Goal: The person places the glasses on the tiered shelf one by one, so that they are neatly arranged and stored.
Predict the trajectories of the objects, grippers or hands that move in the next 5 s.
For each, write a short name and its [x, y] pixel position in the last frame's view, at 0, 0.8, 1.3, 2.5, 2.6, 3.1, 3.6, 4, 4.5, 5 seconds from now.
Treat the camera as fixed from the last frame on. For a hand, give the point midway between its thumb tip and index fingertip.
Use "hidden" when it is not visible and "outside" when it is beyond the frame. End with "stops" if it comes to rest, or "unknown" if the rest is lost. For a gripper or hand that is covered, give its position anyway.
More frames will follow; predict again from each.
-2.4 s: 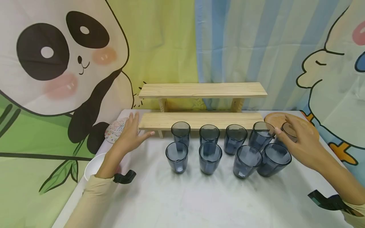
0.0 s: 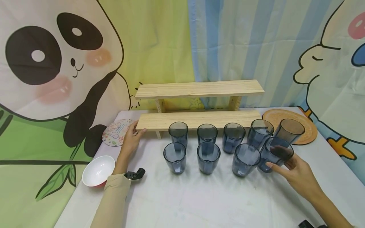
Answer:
blue translucent glass: [274, 155] [286, 104] [263, 76] [252, 71] stops
right hand: [271, 155] [283, 106] [259, 79] [249, 68] [250, 67] [266, 71] [266, 122] [254, 154] [244, 159] [242, 161]

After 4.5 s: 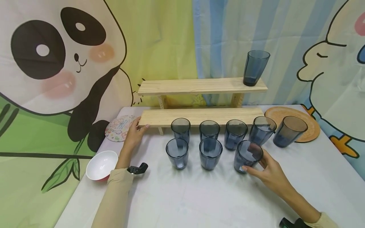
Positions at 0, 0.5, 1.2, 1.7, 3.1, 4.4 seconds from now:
blue translucent glass: [247, 156] [247, 157] [249, 155] [257, 134] [232, 69] [232, 68]
right hand: [246, 156] [243, 158] [244, 156] [251, 136] [229, 66] [237, 81]

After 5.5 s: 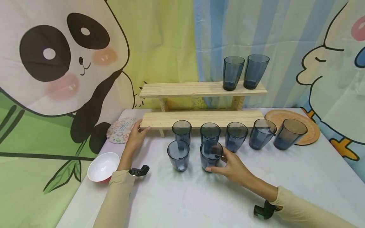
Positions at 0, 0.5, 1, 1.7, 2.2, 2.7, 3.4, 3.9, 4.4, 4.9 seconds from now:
blue translucent glass: [211, 156] [211, 156] [214, 152] [221, 95] [211, 77] [209, 74] stops
right hand: [207, 158] [207, 158] [210, 153] [217, 96] [209, 79] [206, 71] [209, 70] [210, 83] [205, 113] [189, 148]

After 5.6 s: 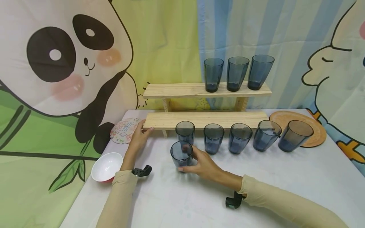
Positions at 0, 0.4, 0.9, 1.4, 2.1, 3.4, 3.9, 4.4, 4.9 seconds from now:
blue translucent glass: [182, 157] [182, 157] [183, 141] [185, 95] [187, 75] stops
right hand: [179, 159] [179, 159] [179, 144] [180, 96] [184, 72] [187, 70] [190, 85] [261, 90] [311, 115]

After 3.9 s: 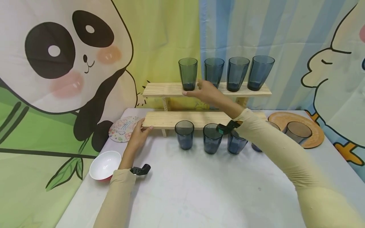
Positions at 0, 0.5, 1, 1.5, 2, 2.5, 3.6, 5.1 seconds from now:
blue translucent glass: [296, 134] [296, 134] [296, 134] [293, 137] [293, 137] [298, 129] [221, 95] [164, 73]
right hand: [190, 85] [261, 91] [311, 117] [291, 135] [291, 137] [296, 129] [217, 91] [161, 66]

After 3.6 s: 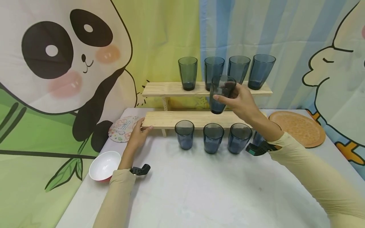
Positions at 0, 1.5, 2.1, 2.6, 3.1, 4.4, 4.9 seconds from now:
blue translucent glass: [221, 94] [164, 73] stops
blue translucent glass: [259, 139] [259, 139] [259, 139] [259, 139] [259, 139] [266, 136] [268, 133]
right hand: [218, 91] [161, 66] [162, 66] [163, 82] [215, 78] [264, 134] [266, 132]

